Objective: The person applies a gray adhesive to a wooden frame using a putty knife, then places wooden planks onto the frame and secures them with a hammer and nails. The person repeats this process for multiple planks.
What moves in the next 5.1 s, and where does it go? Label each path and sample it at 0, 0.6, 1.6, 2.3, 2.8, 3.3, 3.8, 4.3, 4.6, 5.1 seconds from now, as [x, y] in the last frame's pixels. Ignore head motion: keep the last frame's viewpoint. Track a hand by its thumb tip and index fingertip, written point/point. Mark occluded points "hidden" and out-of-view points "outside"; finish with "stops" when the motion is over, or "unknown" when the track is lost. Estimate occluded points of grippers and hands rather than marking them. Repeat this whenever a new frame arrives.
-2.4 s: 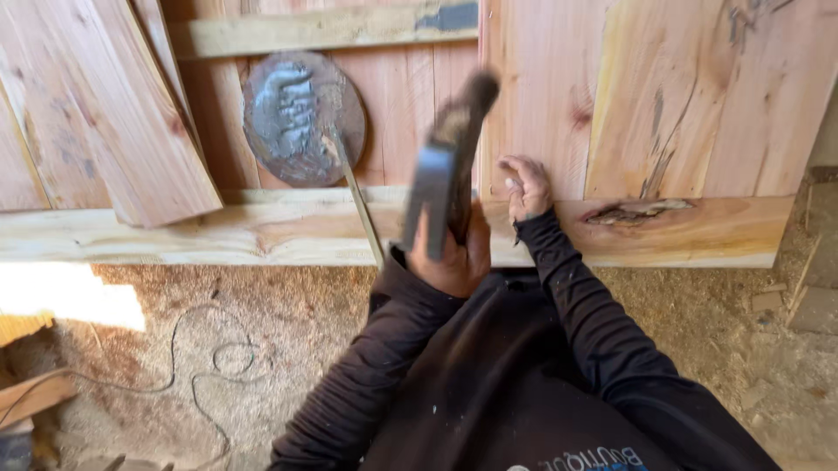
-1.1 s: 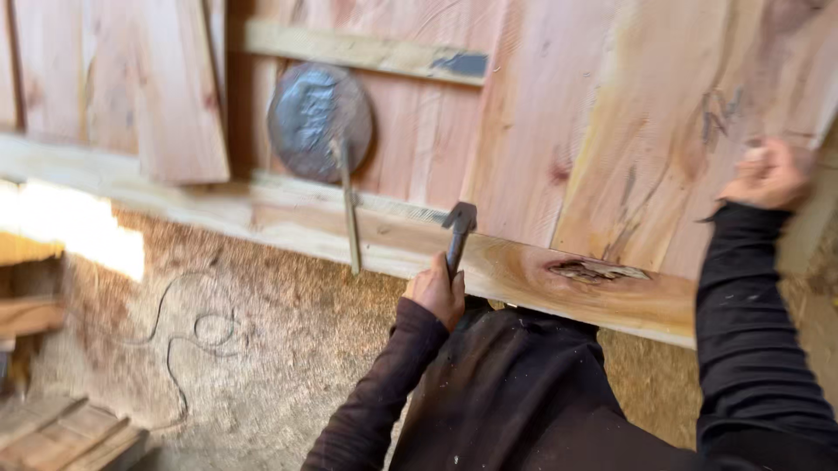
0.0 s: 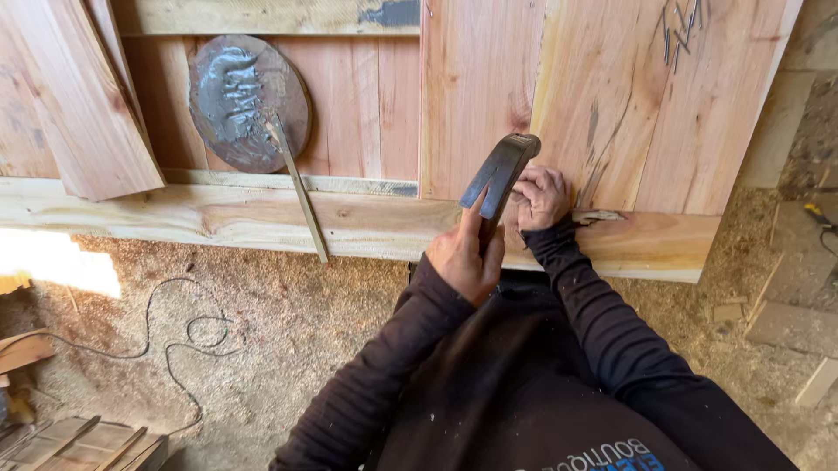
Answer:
claw hammer with wooden handle: [495, 194] [491, 203] [493, 230] [503, 217] [634, 160] [781, 48] outside outside outside outside
small metal nail: hidden hidden [719, 17] [791, 257] outside outside outside outside outside outside
left hand: [496, 234]/[478, 184] [497, 250]/[481, 218] [501, 262]/[484, 253] [523, 236]/[508, 237] [661, 149]/[643, 153] [837, 31]/[758, 34] outside outside outside outside
right hand: [512, 193]/[515, 190] [672, 92]/[677, 80] [729, 26]/[723, 25] [797, 237]/[803, 232] outside outside outside outside outside outside

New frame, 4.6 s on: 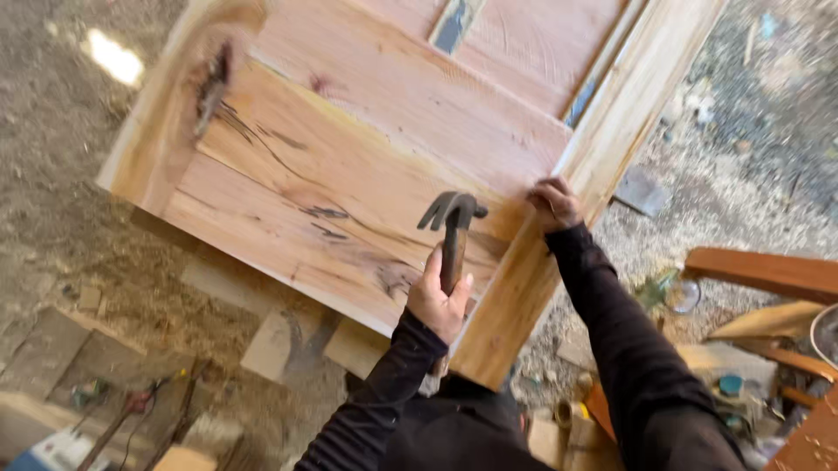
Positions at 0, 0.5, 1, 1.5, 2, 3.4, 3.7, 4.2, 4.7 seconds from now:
claw hammer with wooden handle: [453, 251] [484, 204] [488, 207] [513, 225] [507, 239] [459, 301] [525, 197] [550, 141] [540, 123]
small metal nail: [532, 192] [514, 198] hidden hidden hidden hidden hidden hidden hidden
left hand: [468, 279]/[448, 242] [505, 245]/[467, 208] [514, 243]/[482, 215] [523, 249]/[495, 219] [532, 258]/[509, 237] [485, 320]/[469, 316] [546, 217]/[530, 218] [563, 161]/[540, 153] [564, 153]/[542, 153]
right hand: [534, 199]/[532, 196] [523, 197]/[517, 193] [533, 195]/[521, 180] [538, 183]/[530, 172] [535, 190]/[535, 168] [554, 137]/[543, 130] [552, 125]/[548, 120] [545, 129]/[539, 121] [569, 113]/[563, 106]

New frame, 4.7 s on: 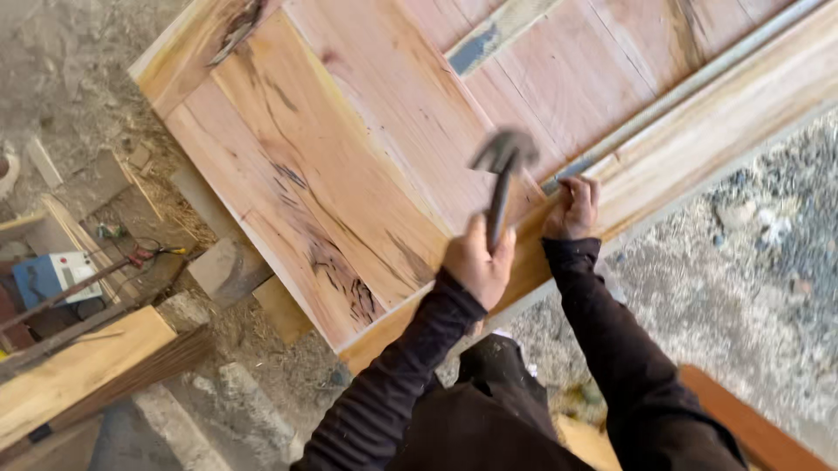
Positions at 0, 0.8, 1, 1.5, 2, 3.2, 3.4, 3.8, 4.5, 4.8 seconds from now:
claw hammer with wooden handle: [499, 194] [499, 212] [495, 221] [399, 236] [385, 240] [301, 209] stops
thin wooden spreader stick: hidden hidden hidden hidden hidden outside outside outside outside [535, 75]
left hand: [511, 234]/[495, 223] [504, 262]/[490, 243] [480, 251]/[469, 230] [375, 252]/[380, 226] [355, 253]/[371, 230] outside outside outside outside [532, 47]/[540, 61]
right hand: [569, 191]/[564, 182] [571, 195]/[575, 180] [583, 186]/[584, 178] [486, 248]/[489, 239] [496, 254]/[496, 254] [361, 142]/[372, 152] [355, 145]/[365, 157] [343, 142]/[352, 155] [391, 205]/[390, 218] [390, 194]/[388, 211]

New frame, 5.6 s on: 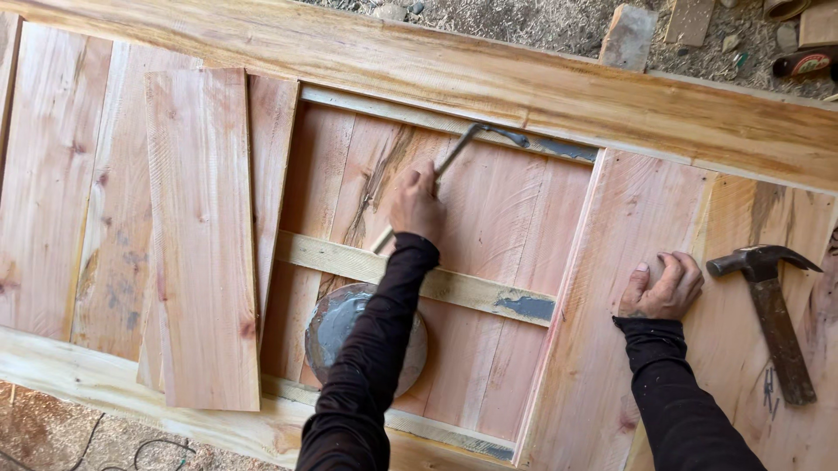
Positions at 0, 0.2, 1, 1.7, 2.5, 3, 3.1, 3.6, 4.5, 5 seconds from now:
round plate of gray adhesive: [360, 340] [360, 340] [360, 340] [360, 340] [360, 340] [360, 340] [360, 340] [360, 340] [361, 338] [595, 392]
thin wooden spreader stick: [439, 174] [483, 190] [450, 167] [545, 187] [420, 301] [425, 292] [433, 288] [405, 312] [344, 361] [424, 291]
left hand: [434, 184]/[438, 166] [477, 199]/[480, 181] [446, 193]/[444, 170] [534, 224]/[538, 198] [423, 325]/[415, 305] [444, 328]/[424, 299] [446, 325]/[425, 292] [418, 376]/[414, 340] [334, 385]/[335, 368] [411, 304]/[415, 291]
right hand: [642, 269]/[661, 256] [642, 268]/[660, 257] [638, 268]/[658, 258] [630, 269]/[651, 254] [641, 265]/[653, 250] [649, 249]/[656, 238] [648, 248]/[655, 238] [644, 243]/[655, 230] [420, 336]/[430, 315] [636, 421]/[655, 405]

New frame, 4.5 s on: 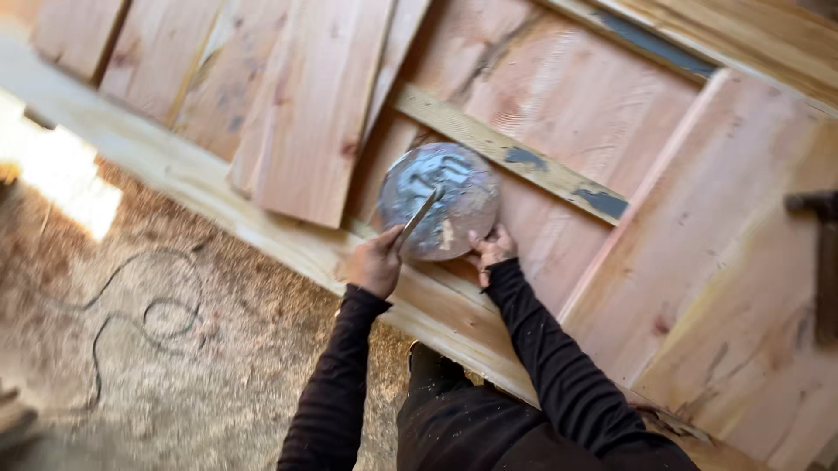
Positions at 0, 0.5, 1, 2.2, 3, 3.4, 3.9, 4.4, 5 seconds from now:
round plate of gray adhesive: [439, 201] [640, 306] [685, 309] [690, 321] [628, 345] [604, 355] stops
thin wooden spreader stick: [416, 220] [497, 186] [479, 177] [593, 300] [461, 295] [463, 292] [472, 282] [420, 268] [469, 277]
left hand: [403, 238]/[405, 224] [482, 195]/[488, 185] [461, 199]/[469, 179] [562, 305]/[576, 293] [459, 290]/[468, 290] [450, 287]/[471, 298] [477, 304]/[476, 298] [406, 262]/[433, 276] [470, 298]/[477, 298]
right hand: [474, 235]/[484, 223] [653, 358]/[674, 350] [716, 341]/[710, 344] [691, 339]/[706, 335] [606, 375]/[625, 381] [496, 451]/[505, 453] [332, 444]/[333, 444] [325, 446]/[332, 445] [337, 455]/[339, 453]

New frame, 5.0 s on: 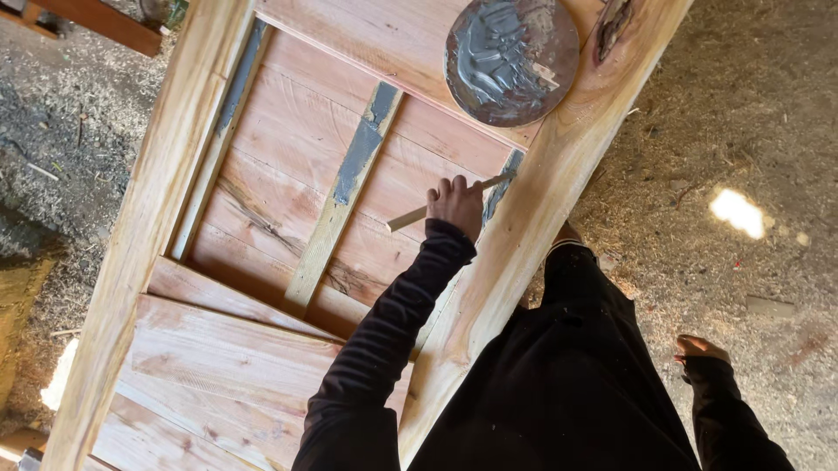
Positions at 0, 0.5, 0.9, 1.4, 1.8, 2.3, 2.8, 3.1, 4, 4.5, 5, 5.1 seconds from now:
round plate of gray adhesive: [512, 59] [512, 59] [512, 59] [512, 59] [512, 59] [512, 59] [512, 59] [512, 59] [498, 28] outside outside outside
thin wooden spreader stick: [452, 200] [432, 186] [441, 162] [412, 232] [412, 270] [440, 209] [460, 177] [409, 128] [459, 113] [457, 116] [472, 135] [473, 126]
left hand: [473, 198]/[474, 190] [424, 193]/[453, 181] [450, 169]/[468, 171] [408, 239]/[432, 233] [409, 275]/[429, 263] [451, 217]/[465, 200] [444, 193]/[453, 176] [409, 151]/[411, 141] [477, 115]/[483, 113] [483, 115]/[467, 121] [505, 111]/[473, 144] [508, 98]/[476, 126]
right hand: [673, 333]/[673, 329] [677, 357]/[674, 356] [686, 374]/[688, 371] [689, 360]/[690, 354] [672, 349]/[673, 344] [676, 355]/[677, 350] [673, 325]/[672, 324] [686, 169]/[686, 165] outside outside outside outside

